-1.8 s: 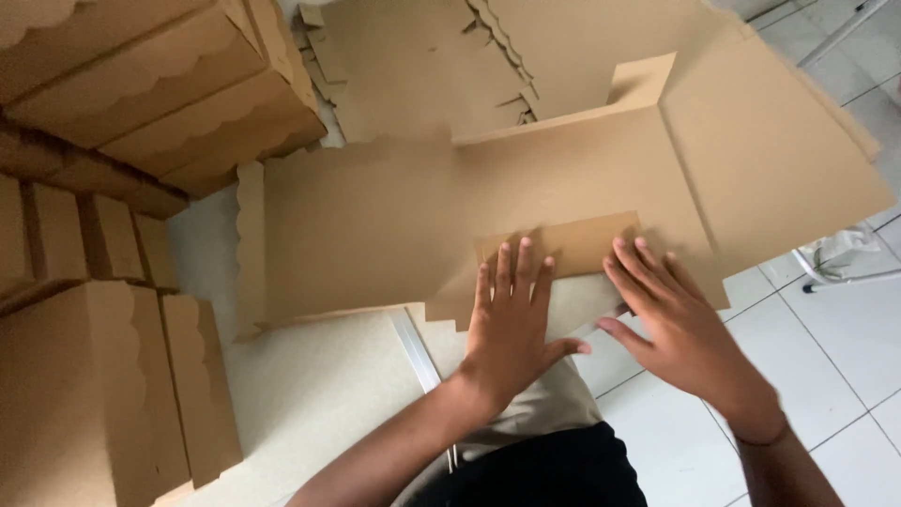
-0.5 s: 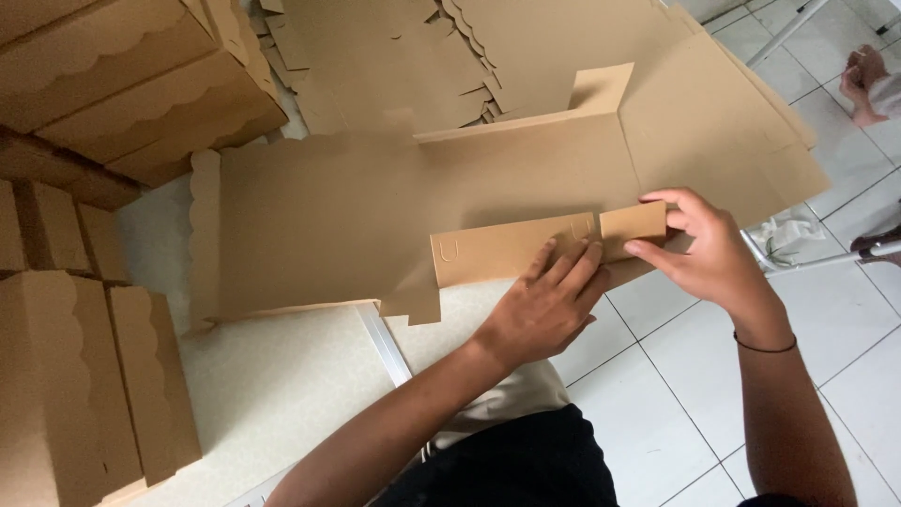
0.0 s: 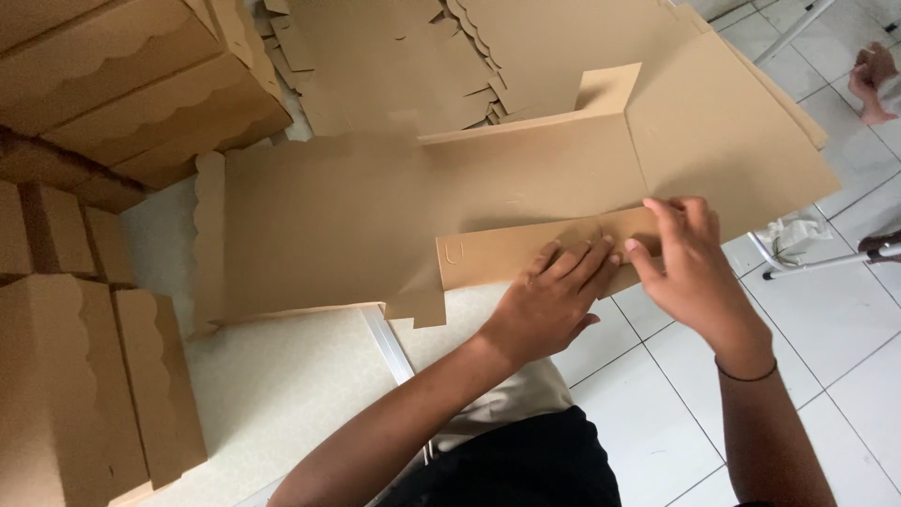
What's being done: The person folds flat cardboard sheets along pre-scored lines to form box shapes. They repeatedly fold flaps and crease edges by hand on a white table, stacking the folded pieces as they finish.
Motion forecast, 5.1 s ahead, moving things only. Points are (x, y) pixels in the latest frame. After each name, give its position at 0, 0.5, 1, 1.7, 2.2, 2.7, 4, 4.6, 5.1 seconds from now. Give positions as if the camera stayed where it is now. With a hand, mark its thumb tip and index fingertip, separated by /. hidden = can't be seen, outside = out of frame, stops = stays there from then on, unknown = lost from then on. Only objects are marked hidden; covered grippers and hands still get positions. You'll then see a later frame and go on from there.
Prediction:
brown die-cut cardboard box blank: (507, 193) (511, 193) (515, 194) (513, 207) (668, 279) (470, 211) (458, 171) (481, 137) (487, 137)
left hand: (593, 320)/(618, 256) (595, 313)/(619, 251) (601, 305)/(619, 253) (561, 277)/(580, 238) (735, 499)/(687, 506) (320, 314)/(383, 290) (441, 305)/(443, 309) (509, 285)/(519, 225) (498, 279)/(495, 227)
right hand: (634, 249)/(649, 203) (606, 288)/(622, 226) (592, 302)/(624, 225) (643, 284)/(697, 224) (774, 446)/(790, 446) (584, 370)/(566, 327) (577, 261)/(628, 263) (566, 248)/(571, 224) (488, 324)/(505, 245)

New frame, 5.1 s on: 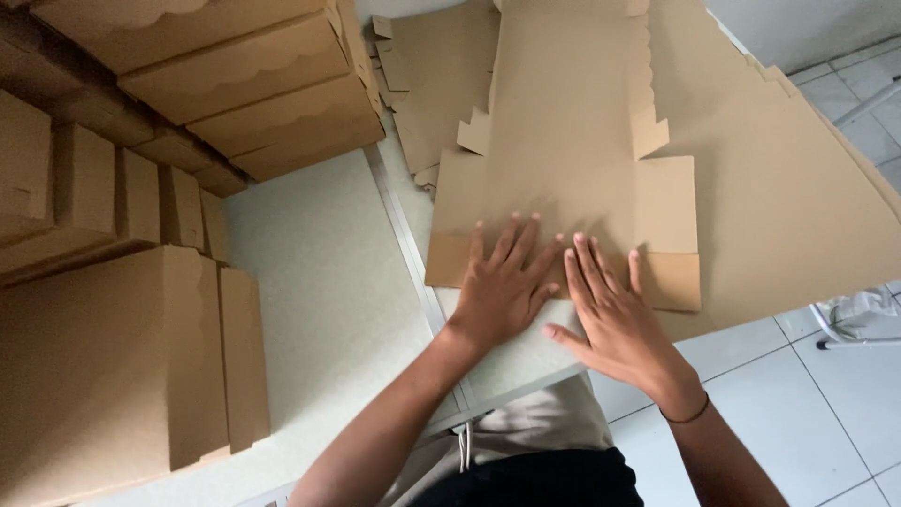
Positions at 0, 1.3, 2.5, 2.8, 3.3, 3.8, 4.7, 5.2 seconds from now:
brown die-cut cardboard box blank: (566, 152) (571, 188) (577, 278) (576, 284) (586, 215) (586, 232) (583, 196) (566, 197)
left hand: (558, 287)/(561, 237) (508, 321)/(527, 278) (473, 307)/(487, 277) (468, 320)/(481, 279) (471, 252)/(469, 236) (464, 273)/(463, 249) (544, 245)/(553, 188) (535, 253)/(533, 202)
right hand: (542, 329)/(568, 256) (596, 332)/(586, 288) (846, 327)/(863, 325) (699, 299)/(678, 275) (657, 290)/(664, 259) (649, 296)/(654, 277) (646, 275)/(669, 246) (664, 243)/(699, 198)

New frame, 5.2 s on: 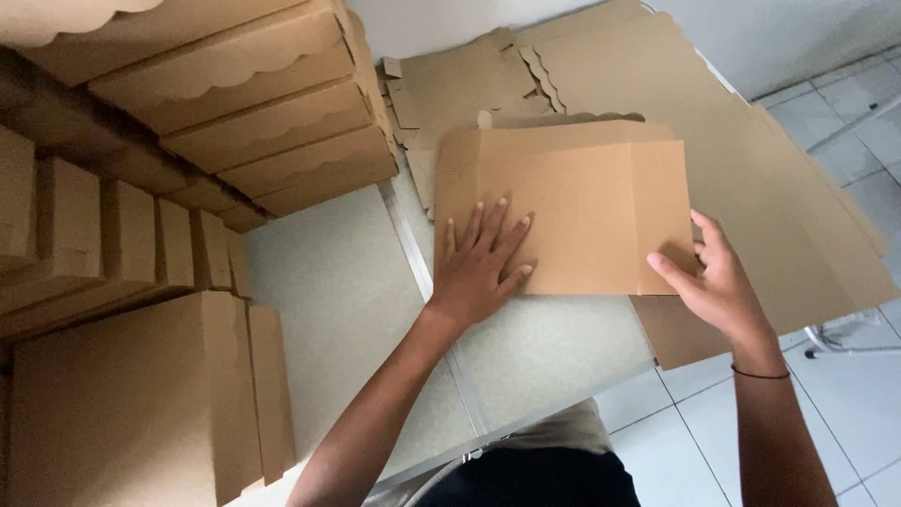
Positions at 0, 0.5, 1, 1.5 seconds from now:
left hand: (530, 267)/(528, 217) (468, 228)/(425, 173) (481, 237)/(475, 191) (484, 230)/(457, 175)
right hand: (655, 256)/(687, 212) (654, 265)/(703, 268) (656, 269)/(701, 277) (645, 273)/(683, 215)

